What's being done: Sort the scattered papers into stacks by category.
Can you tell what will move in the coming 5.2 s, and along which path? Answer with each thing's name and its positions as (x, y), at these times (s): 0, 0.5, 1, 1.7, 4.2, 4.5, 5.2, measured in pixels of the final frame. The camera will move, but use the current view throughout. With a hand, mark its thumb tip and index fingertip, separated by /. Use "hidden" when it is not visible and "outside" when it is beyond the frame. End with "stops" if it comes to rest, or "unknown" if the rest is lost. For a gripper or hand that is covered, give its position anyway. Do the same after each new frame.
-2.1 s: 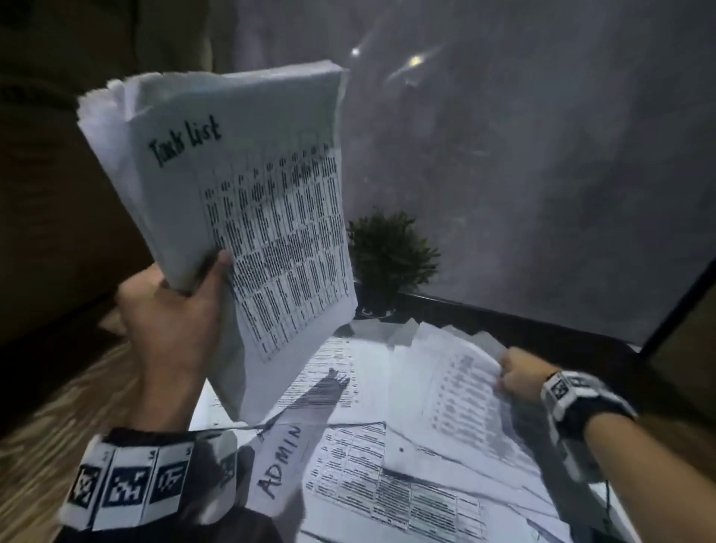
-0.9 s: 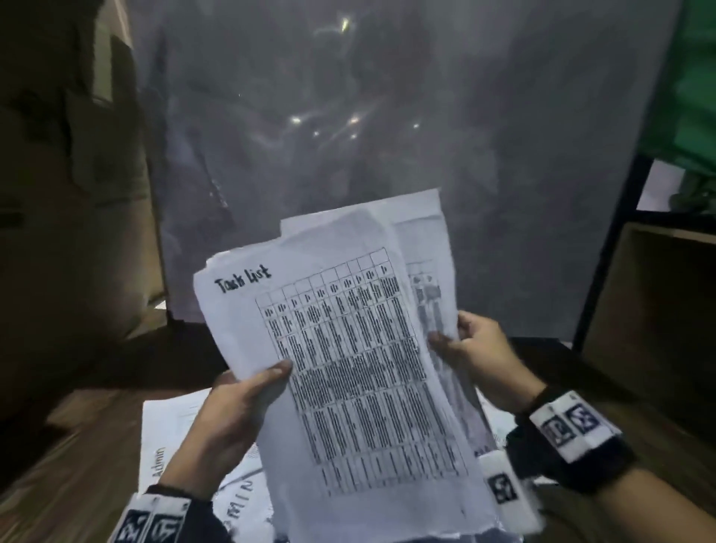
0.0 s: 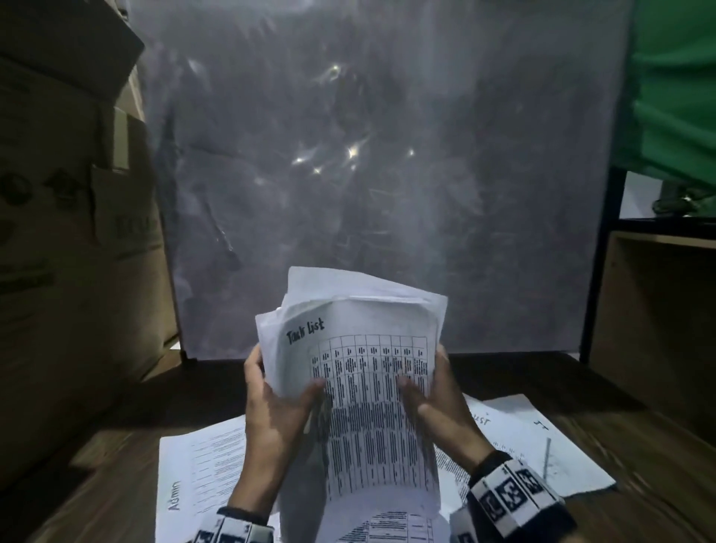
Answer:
thick stack of printed papers: (358, 409) (355, 414) (359, 410) (200, 373) hidden (268, 371) (298, 411)
ADMIN sheet with hole-punched pages: hidden hidden hidden hidden hidden (488, 466) (458, 366)
left hand: (333, 383)/(276, 337) (320, 367)/(300, 357) (330, 396)/(313, 398) (177, 371)/(156, 365) unknown
right hand: (391, 371)/(421, 334) (399, 360)/(409, 327) (408, 397)/(403, 371) (377, 485)/(377, 477) unknown

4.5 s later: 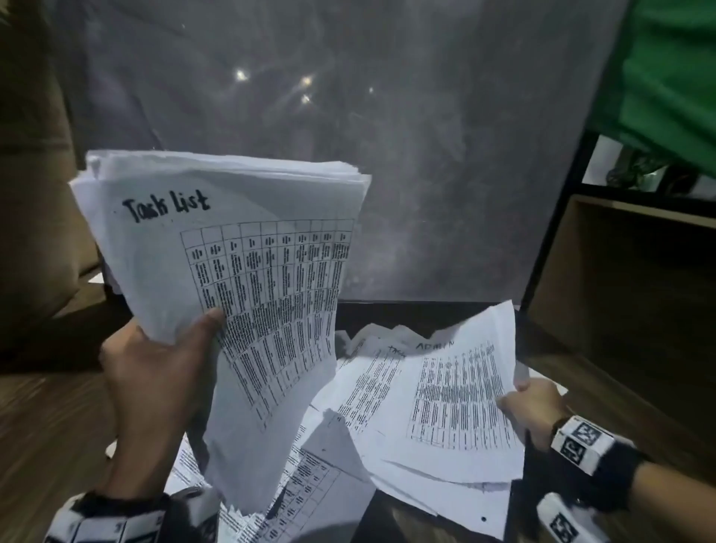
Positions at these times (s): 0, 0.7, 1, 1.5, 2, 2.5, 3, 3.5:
thick stack of printed papers: (246, 308) (283, 354) (334, 388) (357, 341) (364, 373) (349, 350) (305, 355) (209, 315)
ADMIN sheet with hole-punched pages: (453, 403) (453, 310) (356, 373) hidden hidden hidden hidden hidden
bunch of hole-punched printed sheets: hidden hidden hidden hidden (513, 426) (513, 426) (513, 426) (409, 404)
left hand: (216, 312)/(199, 309) (252, 329)/(241, 323) (299, 371)/(295, 365) (323, 326)/(306, 328) (334, 338)/(293, 297) (316, 290)/(306, 279) (275, 361)/(268, 376) (203, 316)/(184, 353)
right hand: (500, 409)/(508, 408) (488, 287)/(490, 294) (415, 366)/(411, 370) (426, 333)/(434, 323) (434, 297)/(511, 242) (413, 285)/(415, 270) (400, 397)/(416, 379) (437, 392)/(458, 370)

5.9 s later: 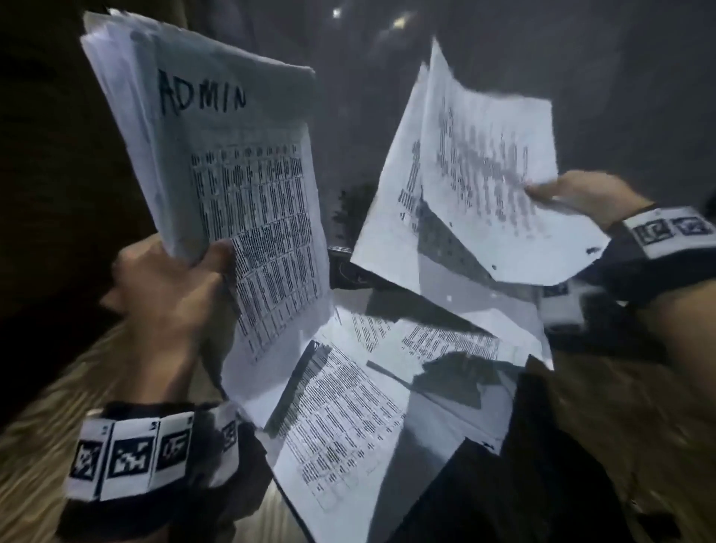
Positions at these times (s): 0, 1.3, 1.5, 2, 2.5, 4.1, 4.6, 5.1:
thick stack of printed papers: (241, 230) (400, 318) (418, 312) (437, 321) (437, 344) hidden (241, 213) (255, 221)
bunch of hole-punched printed sheets: (475, 207) (709, 201) hidden hidden hidden hidden hidden hidden
bunch of sheets marked ADMIN: hidden hidden hidden hidden hidden (422, 375) (439, 359) (452, 346)
left hand: (233, 240)/(220, 245) (369, 313)/(359, 292) (394, 308)/(375, 280) (415, 293)/(335, 190) (393, 307)/(384, 289) unknown
right hand: (513, 173)/(513, 177) (487, 294)/(483, 276) (510, 265)/(483, 272) (495, 283)/(534, 241) (510, 252)/(563, 186) (476, 357)/(472, 358) unknown

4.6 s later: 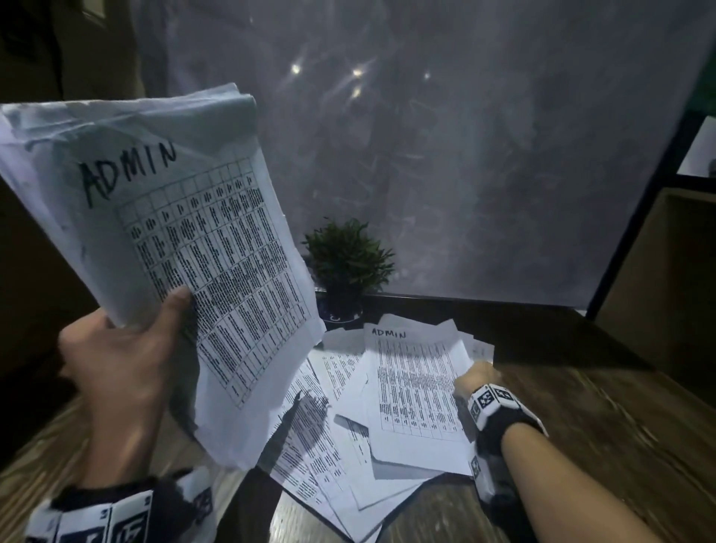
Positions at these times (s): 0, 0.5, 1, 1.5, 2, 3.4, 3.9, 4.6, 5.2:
thick stack of printed papers: (196, 274) (210, 280) (213, 286) (309, 351) (319, 376) (448, 409) (442, 384) (420, 402) (394, 416)
bunch of sheets marked ADMIN: (411, 389) (425, 374) (446, 377) (463, 304) (410, 382) hidden hidden hidden hidden
left hand: (191, 293)/(183, 299) (196, 287)/(194, 298) (208, 296)/(194, 299) (301, 340)/(290, 345) (354, 363)/(361, 377) (419, 391)/(398, 401) (407, 369)/(397, 367) (370, 356)/(299, 215) (289, 419)/(267, 414)

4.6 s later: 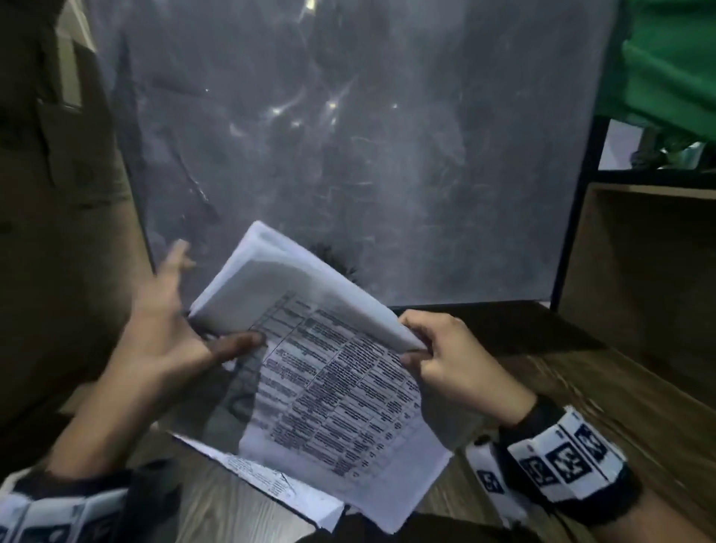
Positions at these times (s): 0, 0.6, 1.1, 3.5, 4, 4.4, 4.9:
thick stack of printed papers: (330, 381) (327, 401) (331, 448) hidden hidden hidden (255, 351)
bunch of sheets with Reception page: (280, 484) (280, 484) hidden (318, 436) (303, 405) (292, 449) (339, 314)
left hand: (275, 345)/(224, 248) (236, 411)/(221, 410) (253, 453)/(244, 429) unknown
right hand: (406, 357)/(401, 349) (424, 390)/(426, 371) (432, 426)/(433, 386) (350, 407)/(360, 396) (347, 371)/(356, 374) (328, 413)/(334, 402) (361, 355)/(358, 340)

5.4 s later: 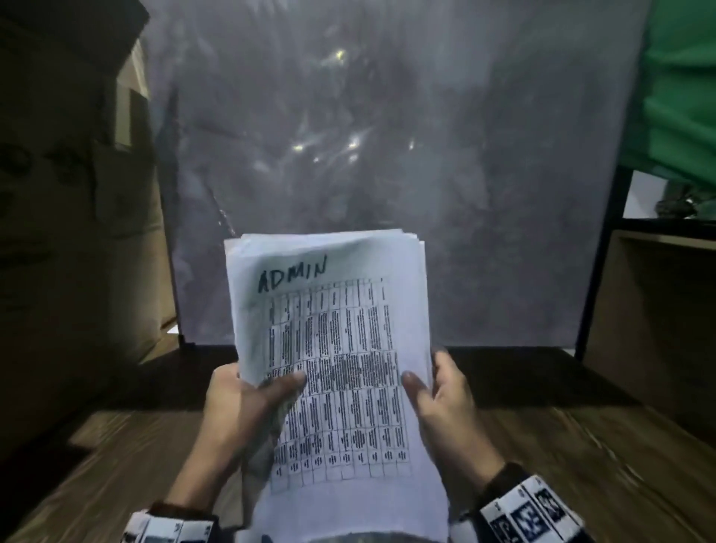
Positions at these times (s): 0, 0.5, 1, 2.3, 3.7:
thick stack of printed papers: (338, 375) (372, 416) (372, 417) (358, 446) (364, 381)
left hand: (304, 374)/(284, 372) (340, 407)/(324, 402) (348, 426)/(325, 439) (282, 415)/(261, 403) (331, 353)/(308, 316)
right hand: (399, 368)/(402, 346) (429, 400)/(434, 372) (423, 426)/(437, 402) (452, 421)/(460, 394) (428, 346)/(420, 323)

